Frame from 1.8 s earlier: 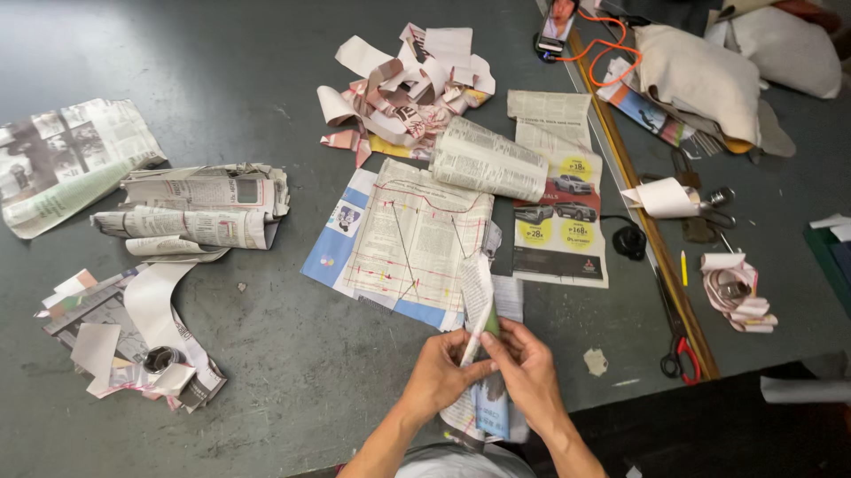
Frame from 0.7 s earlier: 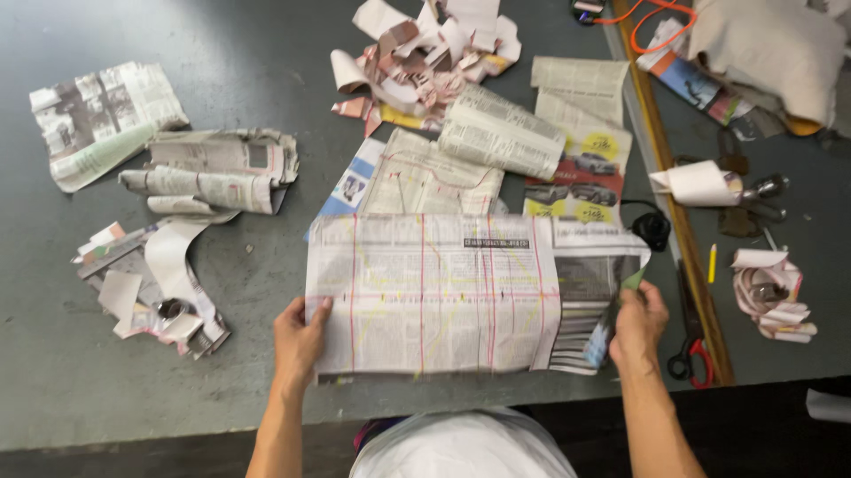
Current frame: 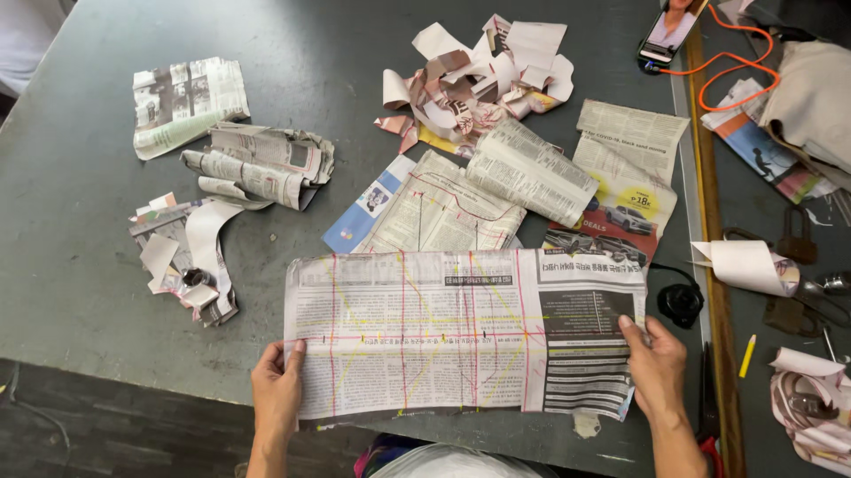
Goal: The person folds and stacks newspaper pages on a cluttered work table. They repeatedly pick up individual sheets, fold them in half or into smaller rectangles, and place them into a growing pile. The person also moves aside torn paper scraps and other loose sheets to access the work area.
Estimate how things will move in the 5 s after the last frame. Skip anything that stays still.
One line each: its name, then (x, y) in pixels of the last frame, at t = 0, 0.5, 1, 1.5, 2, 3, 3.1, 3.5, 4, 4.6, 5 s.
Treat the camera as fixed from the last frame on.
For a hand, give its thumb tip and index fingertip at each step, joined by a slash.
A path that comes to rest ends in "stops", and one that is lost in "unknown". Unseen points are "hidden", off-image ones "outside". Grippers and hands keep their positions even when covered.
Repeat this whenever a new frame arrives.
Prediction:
long newspaper pattern with black ad and red grid lines: (463, 335) (461, 340) (557, 321) (556, 214) (462, 232) (194, 72) (191, 80) (187, 50) stops
large newspaper pattern with black diagonal and red lines: (439, 215) (439, 215) (439, 215) (439, 215) (439, 215) (439, 215) (439, 215) (439, 215) (411, 242) (390, 244) (396, 237)
left hand: (300, 342)/(305, 345) (299, 350)/(302, 354) (397, 367)/(399, 352) (437, 392)/(440, 369) (314, 375)/(313, 363) (128, 128)/(106, 121) (131, 131)/(110, 125) (127, 162)/(91, 141) (277, 267)/(278, 245) (322, 251)/(316, 203) (315, 254)/(318, 203)
right hand: (623, 321)/(616, 316) (617, 325)/(610, 325) (753, 279)/(761, 278) (710, 177)/(719, 173) unknown

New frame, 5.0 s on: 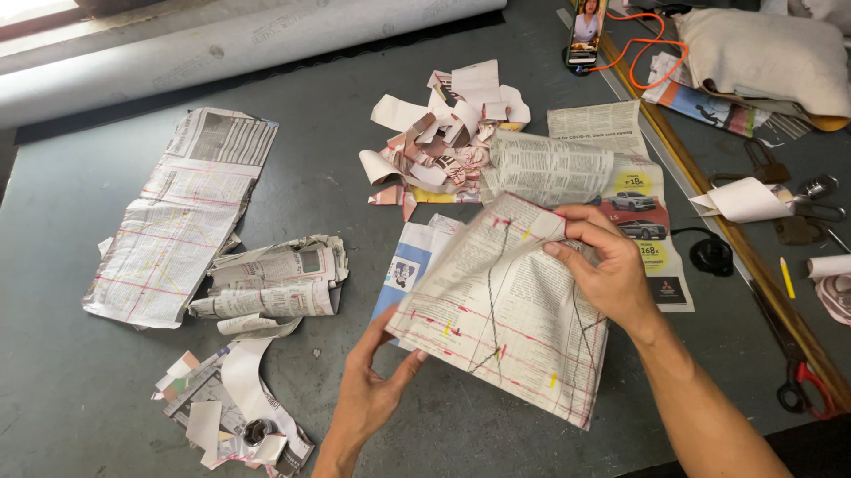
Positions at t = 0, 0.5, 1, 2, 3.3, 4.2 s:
large newspaper pattern with black diagonal and red lines: (505, 305) (483, 253) (413, 167) (160, 211) (146, 250) (146, 250)
blue newspaper sheet with cartoon dog ad: (403, 272) (403, 272) (403, 272) (403, 272) (445, 296) (463, 381)
left hand: (428, 358)/(406, 305) (398, 335)/(394, 317) (283, 110)/(257, 105) (148, 297)/(97, 304) (310, 282)/(296, 250) (406, 439)/(403, 434)
right hand: (548, 252)/(550, 240) (542, 202)/(547, 193) unknown

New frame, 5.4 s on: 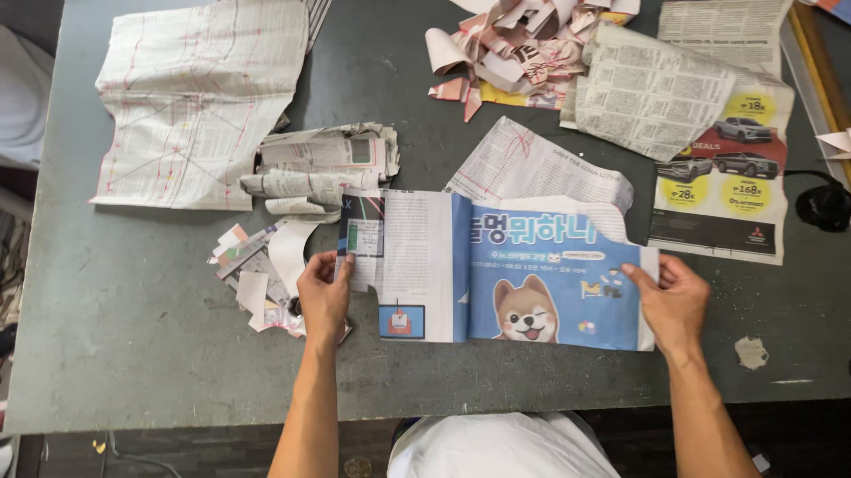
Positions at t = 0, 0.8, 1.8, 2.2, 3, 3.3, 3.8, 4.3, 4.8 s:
blue newspaper sheet with cartoon dog ad: (499, 272) (496, 262) (507, 309) (501, 318) (485, 297) (462, 260) (279, 70) (353, 91) (341, 67)
white newspaper sheet with KT headline and dark blue ad: (539, 170) (539, 170) (539, 170) (539, 170) (539, 170) (539, 170) (539, 214) (544, 218) (564, 232)
left hand: (350, 255)/(347, 256) (332, 265)/(322, 262) (307, 323)/(291, 304) (310, 329)/(293, 312) (564, 420)/(545, 316) (451, 288)/(448, 269) (289, 4)/(298, 5) outside outside
right hand: (628, 268)/(636, 254) (667, 253)/(673, 240) (702, 348)/(712, 356) (682, 299)/(676, 283) (585, 307)/(582, 286) (576, 260)/(588, 226) (561, 283)/(564, 263) (555, 298)/(555, 281) (703, 244)/(685, 239)

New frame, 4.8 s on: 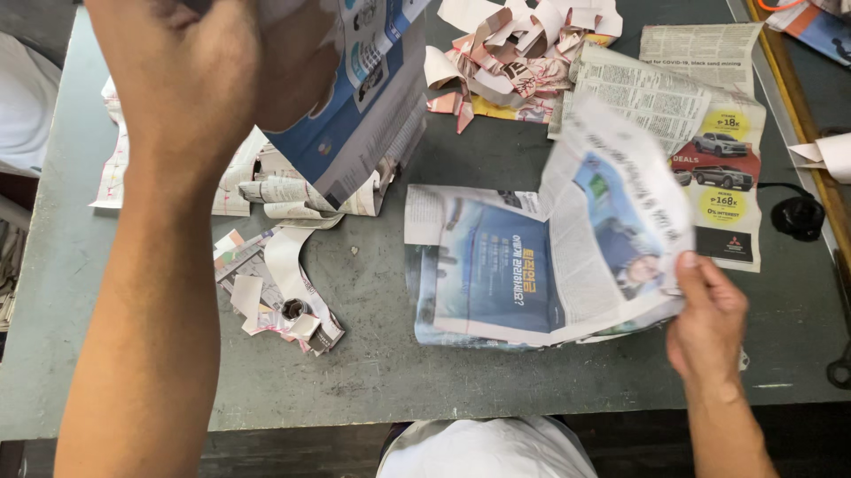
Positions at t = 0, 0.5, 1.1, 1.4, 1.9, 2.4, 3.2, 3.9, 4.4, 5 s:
blue newspaper sheet with cartoon dog ad: (339, 93) (588, 180) (497, 311) (483, 312) (483, 189) (483, 189) (456, 265) (480, 252) stops
white newspaper sheet with KT headline and dark blue ad: (552, 252) (788, 272) (726, 185) (664, 259) (525, 300) (545, 285) (514, 207) (534, 211) stops
purple, orange and blue newspaper sheets: (818, 27) (818, 27) (818, 27) (818, 27) (818, 27) (818, 27) (818, 27) outside outside outside
left hand: outside/(217, 4) (491, 254)/(518, 210) (515, 403)/(531, 381) (491, 388)/(491, 349) (483, 369)/(472, 326) (483, 344)/(487, 331) (424, 302)/(391, 288) unknown
right hand: (682, 263)/(666, 258) outside (685, 322)/(689, 316) (614, 381)/(617, 374) (543, 431)/(539, 420) (594, 451)/(575, 429) (539, 290)/(556, 261) (850, 57)/outside outside outside

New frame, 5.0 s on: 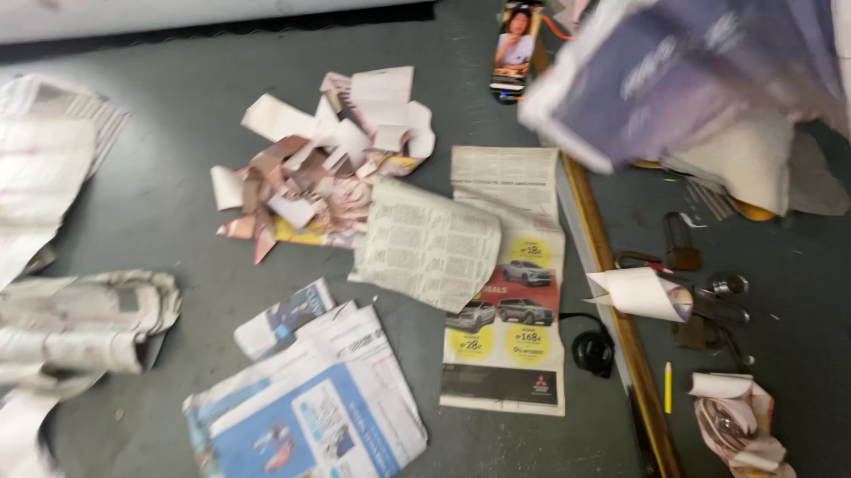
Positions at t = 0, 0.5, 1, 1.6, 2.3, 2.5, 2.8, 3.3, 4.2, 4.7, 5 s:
blue newspaper sheet with cartoon dog ad: (299, 418) (255, 473) (166, 414) (63, 424) (35, 250) (25, 191) (10, 93) (10, 93) (10, 93) (10, 93) hidden
white newspaper sheet with KT headline and dark blue ad: (359, 345) (343, 354) (325, 365) (286, 340) hidden hidden hidden hidden hidden hidden hidden
purple, orange and blue newspaper sheets: (691, 73) (317, 374) outside (286, 416) (229, 143) (216, 78) (209, 107) stops
rolled bundle of newspaper pieces: (82, 325) (82, 325) (82, 325) (82, 325) (82, 325) (82, 325) (82, 325) (165, 341) (214, 317) (208, 331) (208, 331)
curled gray text-only newspaper sheet: (428, 244) (428, 244) (428, 244) (428, 244) (428, 244) (428, 244) (428, 244) (428, 244) (428, 244) (453, 237) (455, 301)
small cut newspaper piece: hidden hidden hidden hidden hidden hidden hidden (37, 419) (129, 429) stops
left hand: (275, 448)/(268, 433) outside/(240, 466) outside/(217, 451) (162, 445)/(202, 419) outside outside (73, 473)/(99, 447) (114, 411)/(121, 406) (161, 449)/(154, 429) (164, 458)/(164, 435) (196, 476)/(208, 447)
right hand: (777, 113)/(763, 91) (403, 426)/(355, 426) outside/(271, 465) outside/(174, 435) unknown

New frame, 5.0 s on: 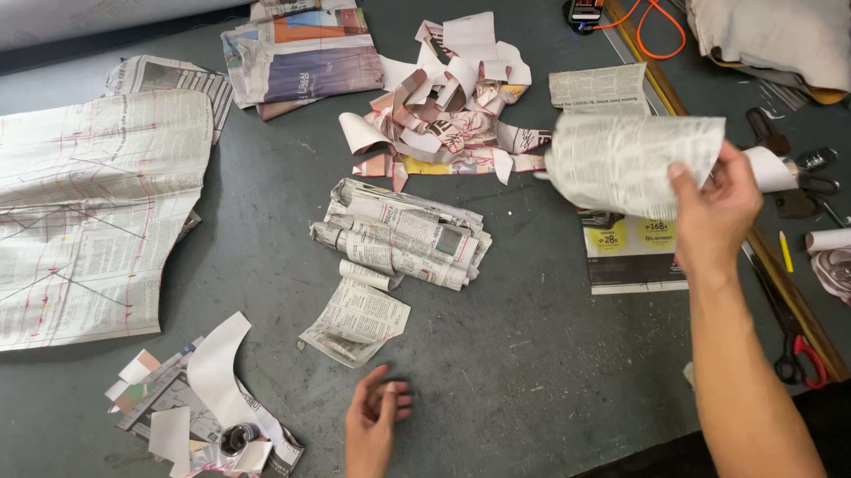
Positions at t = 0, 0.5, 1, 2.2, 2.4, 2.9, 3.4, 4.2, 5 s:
curled gray text-only newspaper sheet: (634, 163) (496, 352) (487, 373) (482, 386) (482, 382) (485, 380) (483, 391) stops
small cut newspaper piece: (356, 323) (356, 323) (356, 323) (356, 323) (356, 323) (356, 323) (337, 338) (307, 374) (296, 358)
left hand: (393, 383)/(386, 364) (455, 391)/(434, 360) (440, 403)/(401, 364) (465, 402)/(410, 364) (486, 432)/(449, 358) (426, 359)/(415, 353) (329, 361)/(294, 377) (271, 402)/(240, 386) (397, 291)/(342, 273)
right hand: (674, 172)/(695, 146) (479, 471)/(459, 435) (545, 386)/(534, 355) (500, 417)/(477, 379) (497, 421)/(474, 379) (497, 417)/(485, 386) (480, 415)/(438, 353) (476, 414)/(438, 348) (486, 384)/(468, 356)

